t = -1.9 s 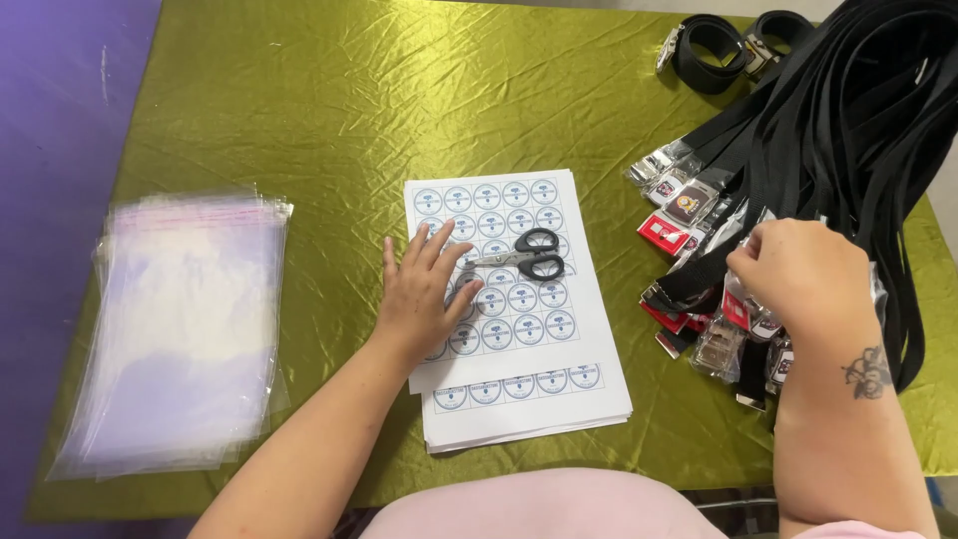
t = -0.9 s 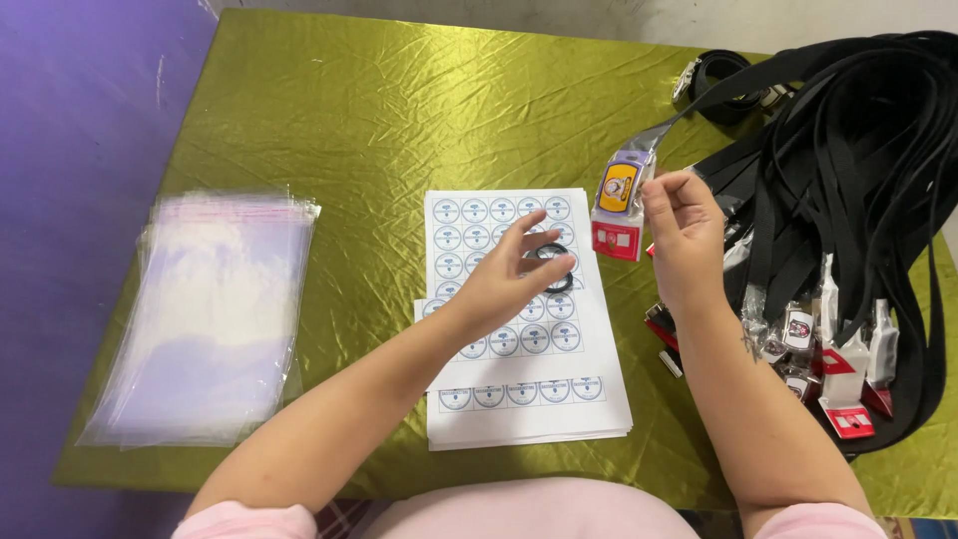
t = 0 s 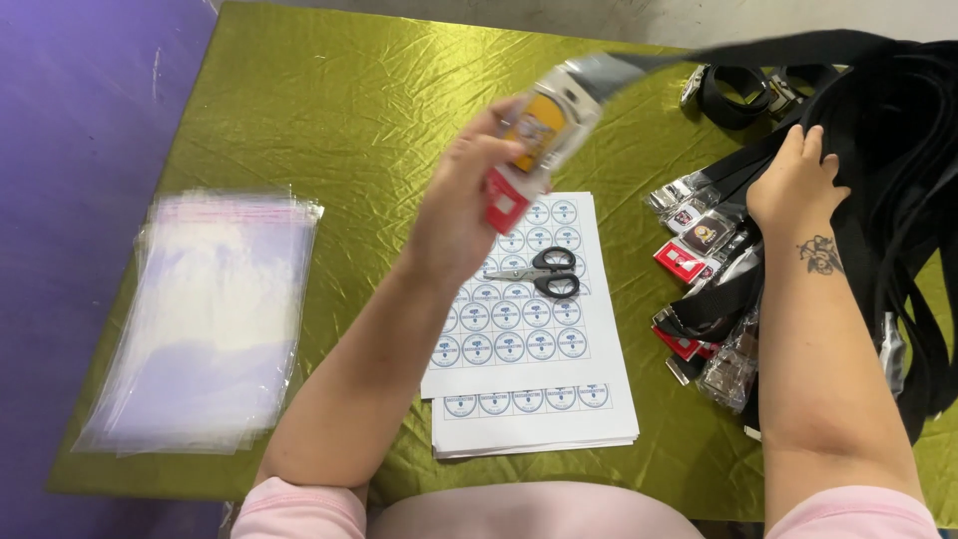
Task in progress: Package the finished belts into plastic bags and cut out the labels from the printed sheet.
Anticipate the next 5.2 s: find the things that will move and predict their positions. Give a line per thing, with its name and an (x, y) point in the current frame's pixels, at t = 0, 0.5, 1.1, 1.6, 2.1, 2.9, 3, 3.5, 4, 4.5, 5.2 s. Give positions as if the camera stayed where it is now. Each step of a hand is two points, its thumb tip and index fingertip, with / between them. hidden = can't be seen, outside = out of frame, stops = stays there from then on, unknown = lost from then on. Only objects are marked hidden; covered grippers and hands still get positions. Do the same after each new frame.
black belt with yellow buckle and red tag: (599, 75) (526, 67) (557, 185) (535, 171) (482, 210) (542, 275) (543, 276) (543, 276) (540, 277) (529, 288) (522, 287)
left hand: (524, 153)/(536, 116) (370, 126)/(375, 84) (398, 243)/(428, 204) (463, 219)/(448, 183) (450, 261)/(481, 183) (466, 290)/(463, 287) (460, 288)/(469, 268) (452, 280)/(482, 238) (443, 273)/(475, 240) (450, 260)/(489, 236) (421, 281)/(442, 262)
right hand: (779, 183)/(798, 131) (749, 158)/(787, 113) (777, 135)/(778, 81) (680, 38)/(677, 22) (563, 273)/(547, 205) (583, 268)/(569, 261) (581, 269)/(566, 265) (587, 267)/(567, 263) (579, 268)/(561, 265) (561, 277)/(556, 280) (588, 270)/(582, 283)

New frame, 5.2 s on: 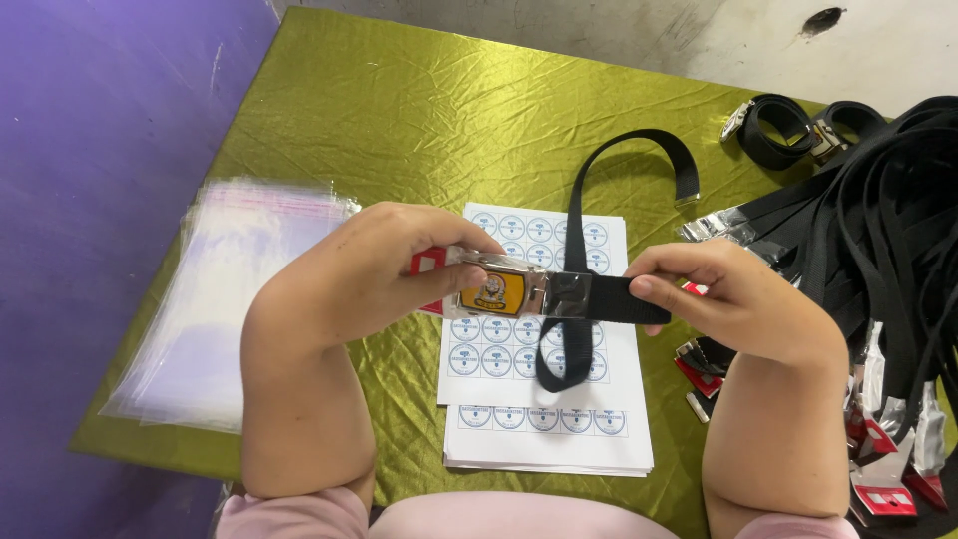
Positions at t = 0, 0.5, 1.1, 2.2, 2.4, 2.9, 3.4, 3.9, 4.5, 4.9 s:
black belt with yellow buckle and red tag: (572, 295) (579, 291) (604, 325) (585, 293) (586, 297) (587, 309) (568, 290) (581, 270) (580, 303) (561, 276)
left hand: (479, 278)/(499, 263) (482, 274)/(493, 272) (601, 329)/(605, 305) (470, 270)/(455, 275) (496, 266)/(481, 278) (575, 306)/(557, 300) (490, 257)/(490, 263) (483, 232)/(466, 247) (551, 277)/(517, 286) (460, 227)/(445, 246)
right hand: (637, 286)/(628, 298) (658, 273)/(647, 291) (619, 306)/(623, 330) (695, 287)/(705, 316) (670, 289)/(678, 315) (600, 300)/(607, 318) (641, 301)/(656, 317) (709, 308)/(703, 316) (618, 319)/(634, 323) (664, 305)/(674, 309)

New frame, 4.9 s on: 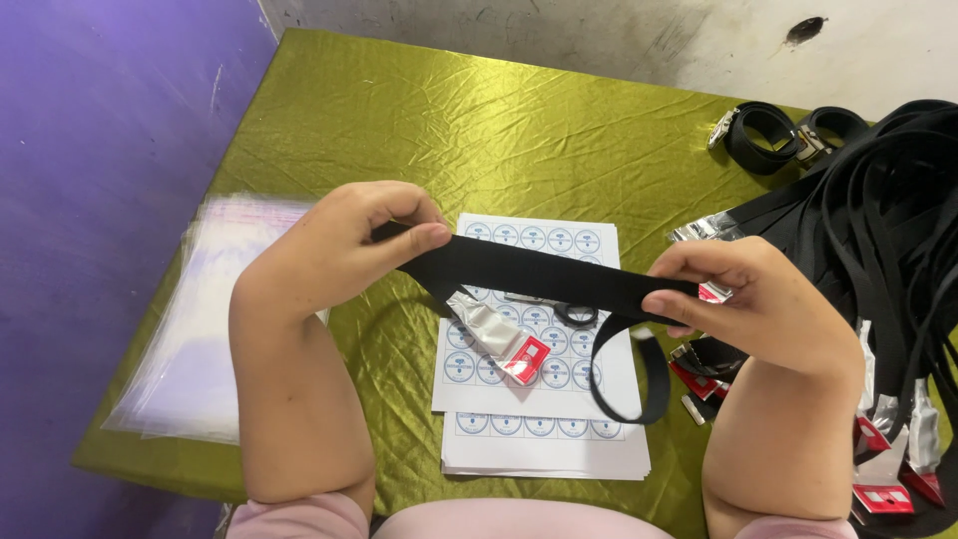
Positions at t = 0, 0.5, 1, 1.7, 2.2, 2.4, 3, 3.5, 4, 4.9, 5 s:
black belt with yellow buckle and red tag: (546, 275) (558, 273) (591, 298) (571, 347) (467, 350) (485, 322) (496, 329) (469, 252) (484, 289) (526, 321) (531, 269)
black-handled scissors: (560, 307) (560, 307) (560, 307) (560, 307) (560, 307) (564, 280) (634, 238) stops
left hand: (448, 231)/(435, 250) (457, 221)/(438, 248) (575, 280)/(547, 288) (556, 326)/(536, 329) (577, 392)/(570, 387) (567, 390)/(561, 381) (469, 314)/(485, 300) (444, 261)/(450, 249) (429, 245)/(423, 234) (441, 252)/(437, 244) (444, 255)/(438, 242)
right hand: (646, 301)/(656, 305) (675, 295)/(681, 301) (632, 301)/(646, 313) (679, 275)/(647, 279) (582, 291)/(583, 271) (580, 305)/(580, 284) (643, 254)/(662, 247) (517, 226)/(503, 208) (526, 303)/(521, 310) (561, 255)/(559, 266) (547, 273)/(546, 278)

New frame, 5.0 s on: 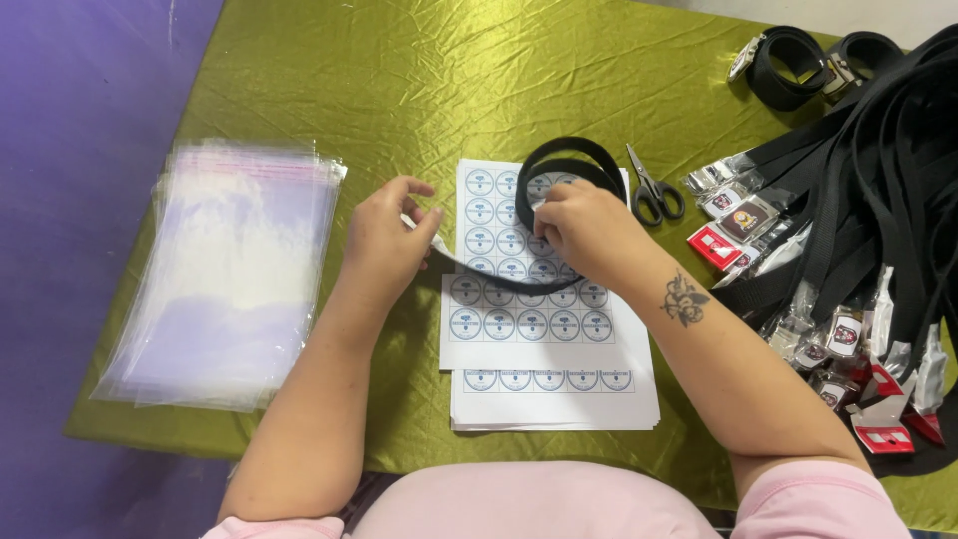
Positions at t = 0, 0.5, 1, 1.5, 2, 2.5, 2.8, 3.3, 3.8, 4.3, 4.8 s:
black belt with yellow buckle and red tag: (531, 225) (531, 220) (530, 247) (537, 241) (550, 254) (545, 255) (554, 250) (558, 252) (554, 276) (543, 252) (549, 247)
left hand: (436, 211)/(429, 196) (456, 293)/(466, 257) (458, 246)/(470, 243) (475, 246)/(465, 252) (478, 236)/(471, 240) (484, 242)/(484, 234) (476, 240)/(476, 233) (490, 252)/(493, 244) (518, 273)/(541, 217) (469, 240)/(486, 185) (498, 284)/(505, 254)
right hand: (548, 228)/(547, 233) (547, 231)/(536, 202) (589, 271)/(574, 272) (555, 296)/(543, 278) (608, 286)/(587, 277) (566, 292)/(546, 279) (595, 290)/(574, 289) (589, 245)/(597, 205) (569, 246)/(562, 232) (562, 297)/(548, 292) (514, 309)/(515, 247)

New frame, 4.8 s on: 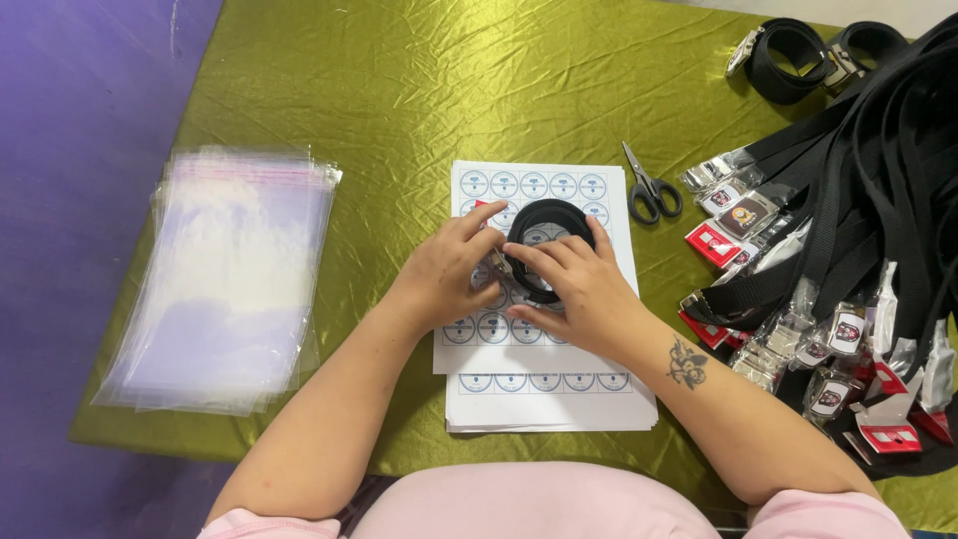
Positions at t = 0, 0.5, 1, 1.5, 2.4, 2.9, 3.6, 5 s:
black belt with yellow buckle and red tag: (545, 247) (546, 243) (558, 219) (550, 216) (556, 212) (556, 212) (559, 213) (548, 234)
clear plastic bag: (225, 280) (225, 280) (225, 280) (224, 271) (417, 176) (423, 188) (430, 185) (444, 157)
left hand: (495, 285)/(501, 255) (492, 277)/(508, 234) (314, 230)/(271, 193) (274, 236)/(258, 211) (454, 229)/(473, 214) (481, 251)/(493, 238) (449, 232)/(465, 223) (468, 225)/(492, 189)
right hand: (511, 309)/(511, 247) (531, 289)/(529, 274) (559, 271)/(550, 234) (554, 248)/(563, 235) (560, 240)/(568, 222) (566, 238)/(567, 214) (557, 257)/(553, 233) (574, 257)/(562, 223)

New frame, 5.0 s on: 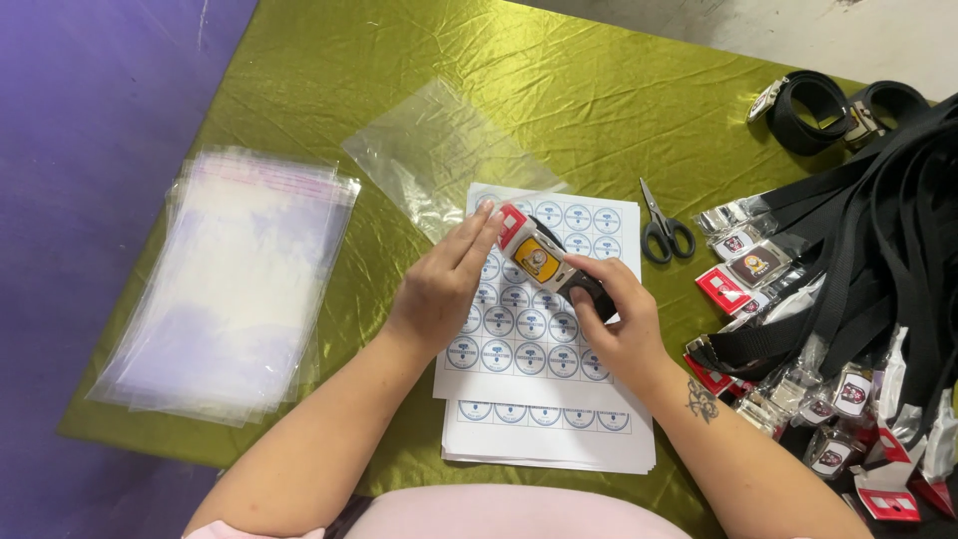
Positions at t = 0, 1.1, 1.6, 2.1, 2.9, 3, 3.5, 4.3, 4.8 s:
black belt with yellow buckle and red tag: (554, 265) (556, 274) (561, 266) (545, 271) (545, 271) (542, 270) (515, 255) (537, 244) (533, 258)
clear plastic bag: (457, 183) (489, 195) (500, 191) (456, 173) (493, 224) (506, 231) (505, 235) (543, 263) (537, 266)
left hand: (474, 248)/(502, 215) (477, 251)/(500, 209) (529, 286)/(561, 266) (367, 204)/(395, 172) (483, 244)/(466, 213) (497, 254)/(481, 220) (483, 249)/(481, 246) (446, 240)/(513, 229) (484, 255)/(508, 231)
right hand: (578, 290)/(569, 255) (593, 285)/(581, 250) (589, 288)/(650, 230) (569, 299)/(569, 258) (565, 315)/(622, 272) (551, 321)/(613, 301) (562, 332)/(612, 330) (557, 301)/(555, 289) (537, 318)/(544, 312)

